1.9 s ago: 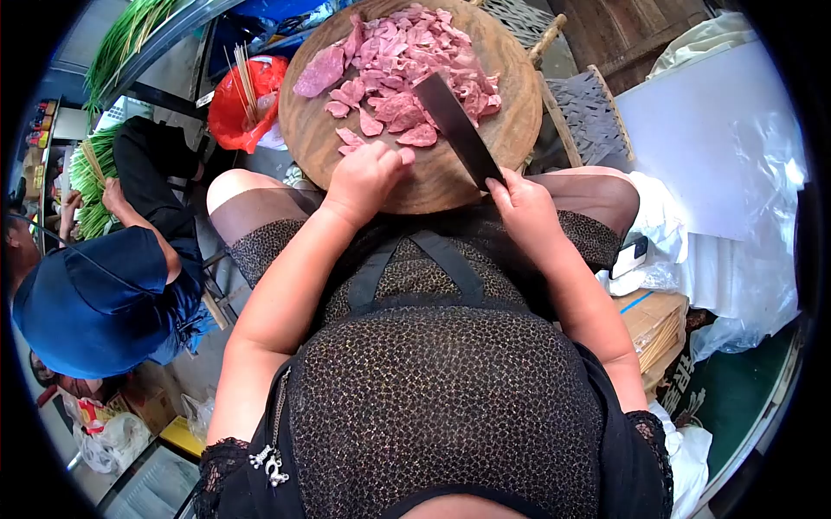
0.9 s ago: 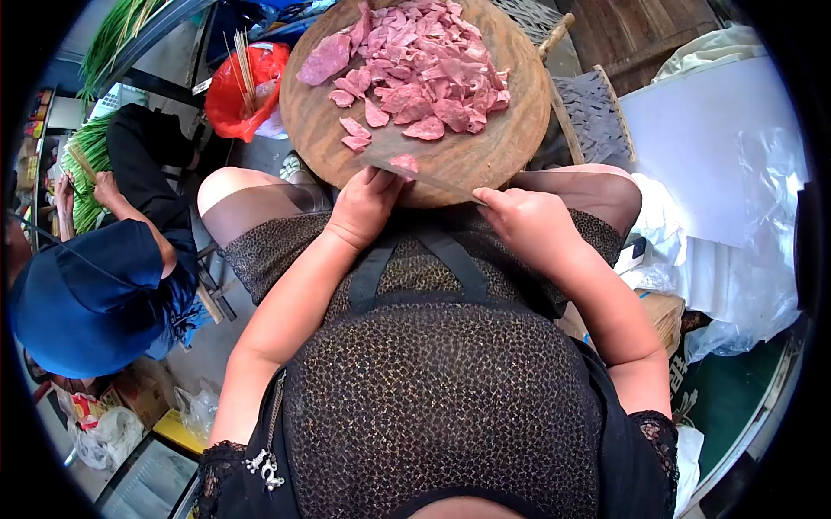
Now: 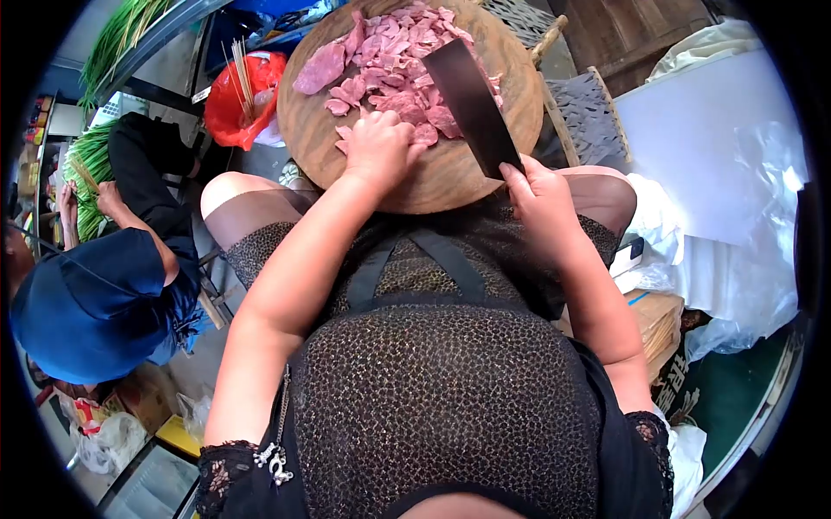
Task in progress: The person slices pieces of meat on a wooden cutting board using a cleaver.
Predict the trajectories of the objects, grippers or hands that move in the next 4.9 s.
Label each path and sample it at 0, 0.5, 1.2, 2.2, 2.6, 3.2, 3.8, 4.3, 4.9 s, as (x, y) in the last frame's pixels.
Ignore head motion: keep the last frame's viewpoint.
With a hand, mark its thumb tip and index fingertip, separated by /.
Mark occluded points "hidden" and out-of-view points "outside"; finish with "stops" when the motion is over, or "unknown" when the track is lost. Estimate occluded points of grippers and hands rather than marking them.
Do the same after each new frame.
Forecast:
dark steel cleaver: (473, 110) (472, 115) (434, 172) (471, 131) (475, 131) (471, 131) (466, 132) (457, 134) (458, 135)
raw meat slice: (423, 134) (421, 136) (387, 191) (399, 152) stops
raw meat slice: hidden hidden hidden hidden hidden hidden (386, 98) (388, 173) (369, 169)
left hand: (418, 145)/(407, 137) (408, 140)/(410, 137) (368, 197)/(365, 182) (399, 126)/(390, 99) (402, 129)/(391, 108) (398, 135)/(390, 130) (395, 108)/(387, 102) (379, 170)/(377, 163) (348, 143)/(351, 135)
right hand: (504, 170)/(500, 160) (503, 176)/(497, 171) (488, 218)/(483, 203) (496, 184)/(495, 182) (499, 181)/(499, 182) (496, 182)/(496, 180) stops

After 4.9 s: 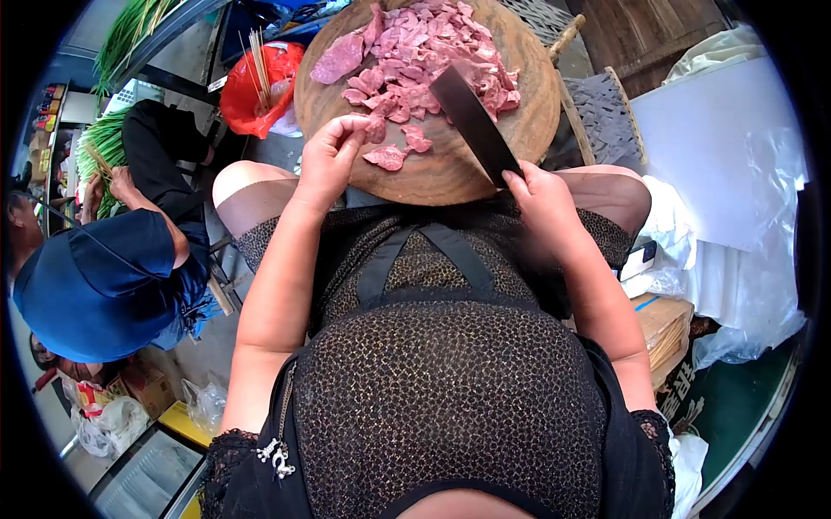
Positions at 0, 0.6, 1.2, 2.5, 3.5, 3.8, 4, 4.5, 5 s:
dark steel cleaver: (475, 127) (474, 126) (407, 171) (488, 120) (403, 143) (473, 119) (478, 119) (457, 132) (416, 185)
raw meat slice: hidden hidden hidden hidden hidden hidden (417, 91) (403, 174) (403, 168)
left hand: (365, 132)/(368, 124) (382, 159)/(379, 150) (379, 177)/(388, 166) (413, 168)/(415, 161) (385, 171)/(394, 162) (422, 97)/(419, 80) (419, 102)/(415, 92) (389, 186)/(387, 166) (392, 193)/(403, 177)
right hand: (507, 174)/(507, 170) (506, 173)/(506, 169) (463, 197)/(459, 186) (511, 175)/(509, 172) (450, 189)/(456, 186) (500, 173)/(496, 161) (502, 173)/(499, 163) (498, 184)/(495, 171) (478, 210)/(478, 205)

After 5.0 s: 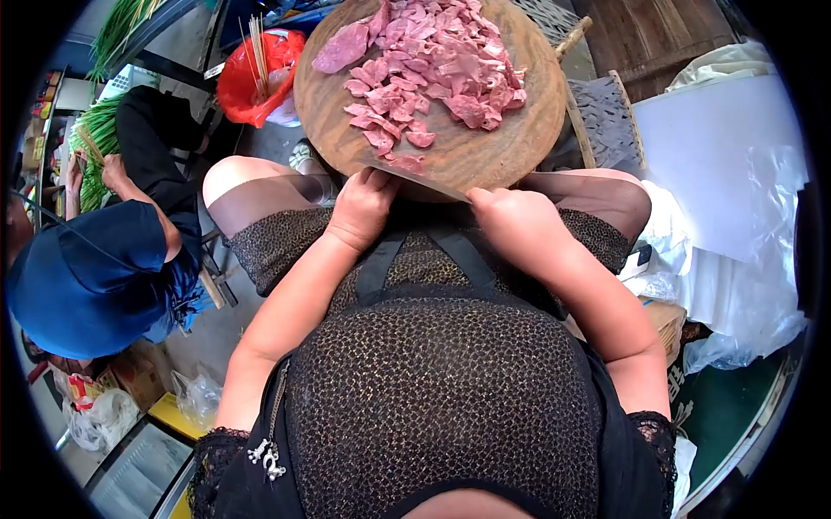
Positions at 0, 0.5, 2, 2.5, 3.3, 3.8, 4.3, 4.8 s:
dark steel cleaver: (419, 182) (486, 85) (417, 151) (517, 98) (437, 156) (424, 174) (478, 73) (522, 88)
raw meat slice: hidden hidden hidden (457, 107) (409, 159) (407, 159) hidden hidden
left hand: (392, 189)/(405, 172) (448, 110)/(458, 90) (398, 169)/(410, 154) (457, 116)/(458, 101) (400, 177)/(398, 168) (392, 185)/(407, 163) (440, 141)/(452, 128) (462, 150)/(459, 146)
right hand: (482, 210)/(482, 205) (506, 151)/(501, 138) (464, 176)/(468, 173) (534, 161)/(531, 155) (490, 200)/(487, 186) (482, 205)/(486, 200) (510, 135)/(508, 120) (545, 155)/(538, 149)

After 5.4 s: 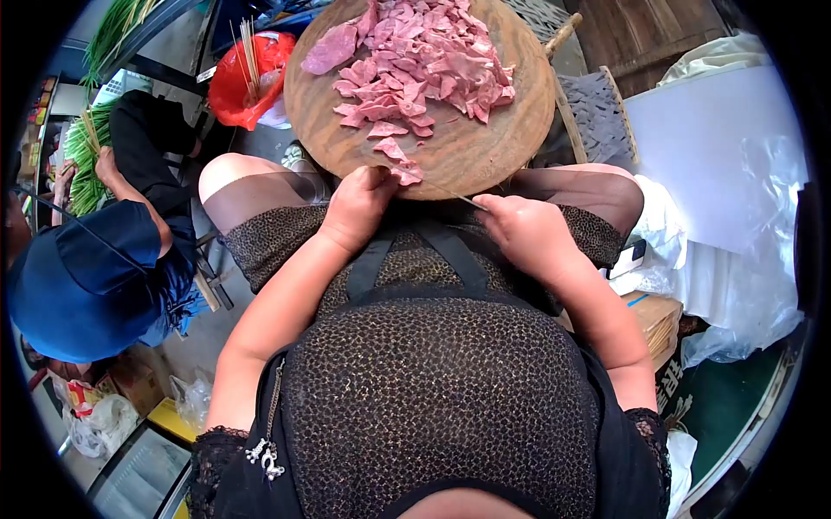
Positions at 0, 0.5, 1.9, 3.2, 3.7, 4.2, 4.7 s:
dark steel cleaver: (426, 182) (387, 149) (438, 67) (425, 134) (405, 111) (470, 137) (473, 137)
large smooth chunk of raw meat: (330, 49) (330, 49) (314, 58) (380, 130) (312, 98) (338, 58) (319, 63)
small chunk of raw meat: hidden hidden (343, 18) (401, 93) (393, 86) (393, 86) (390, 118)
pile of raw meat slices: (427, 58) (427, 58) (426, 19) (433, 47) stops
left hand: (394, 189)/(401, 174) (399, 185)/(407, 174) (336, 45)/(332, 39) (384, 157)/(384, 130) (325, 109)/(314, 90) (354, 70)/(370, 44) (411, 144)/(393, 129)
right hand: (485, 218)/(483, 203) (447, 172)/(453, 172) (475, 101)/(478, 104) (483, 174)/(492, 175) (455, 156)/(460, 157) (515, 181)/(515, 176) (515, 178)/(514, 173)

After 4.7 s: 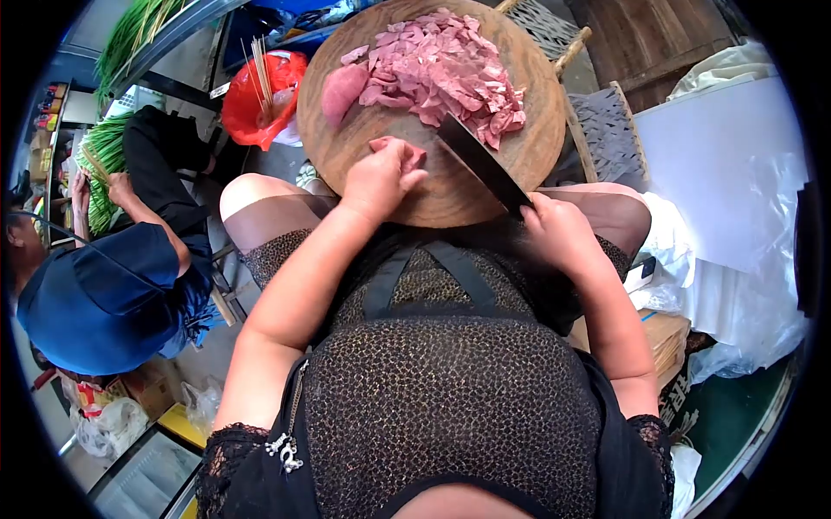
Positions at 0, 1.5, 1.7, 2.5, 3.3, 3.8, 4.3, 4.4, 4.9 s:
dark steel cleaver: (484, 166) (445, 142) (454, 156) (419, 174) (433, 179) (416, 145) (429, 170) (424, 166) (437, 127)
small chunk of raw meat: (403, 154) (393, 183) (408, 176) (410, 163) hidden hidden hidden hidden hidden
left hand: (423, 173)/(406, 158) (402, 192)/(387, 169) (410, 184)/(412, 172) (403, 180)/(416, 168) (408, 183)/(414, 172) (393, 174)/(403, 167) (391, 174)/(398, 166) (391, 174)/(400, 166) (392, 141)/(399, 130)
right hand: (525, 208)/(523, 202) (494, 192)/(491, 181) (500, 206)/(496, 195) (484, 209)/(485, 208) (495, 213)/(499, 213) (467, 181)/(473, 183) (485, 205)/(497, 208) (482, 200)/(494, 203) (477, 177)/(476, 169)

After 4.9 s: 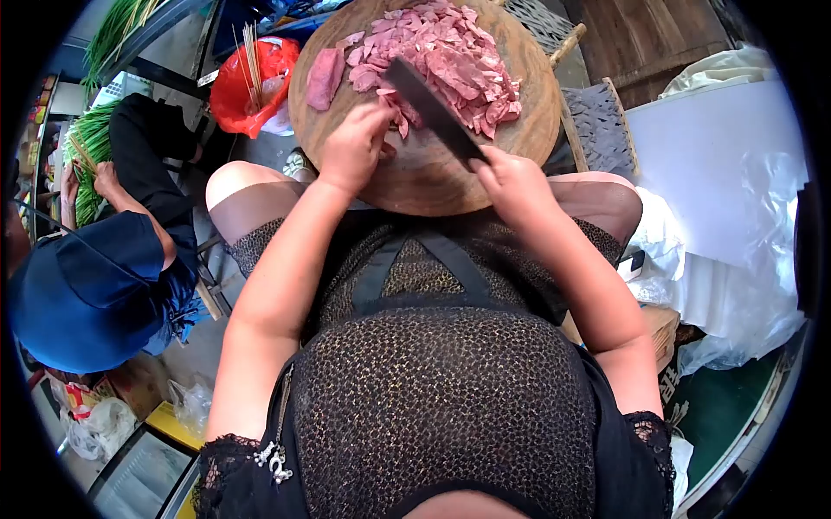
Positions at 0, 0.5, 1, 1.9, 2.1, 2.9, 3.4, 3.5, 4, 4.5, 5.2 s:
dark steel cleaver: (435, 113) (448, 191) (451, 126) (467, 139) (468, 140) (462, 146) (452, 150) (452, 151) (448, 155) (434, 177) (432, 167)
oblong fatty piece of raw meat: (401, 108) (398, 74) (341, 74) (396, 167) (396, 167) (401, 164) (406, 161) (409, 162) (406, 166) (408, 154) (407, 151)
left hand: (388, 126)/(395, 116) (387, 91)/(376, 88) (340, 95)/(326, 102) (392, 128)/(383, 129) (331, 61)/(328, 50) (402, 187)/(388, 176) (418, 163)/(401, 154) (416, 159)/(403, 150) (402, 160)/(400, 143) (411, 182)/(422, 161) (409, 183)/(415, 161)
right hand: (475, 165)/(473, 157) (500, 227)/(498, 219) (490, 174)/(492, 174) (505, 183)/(507, 181) (507, 184)/(509, 182) (506, 195)/(502, 189) (500, 201)/(494, 190) (502, 203)/(496, 191) (496, 206)/(491, 193) (495, 222)/(491, 200) (505, 200)/(507, 196)

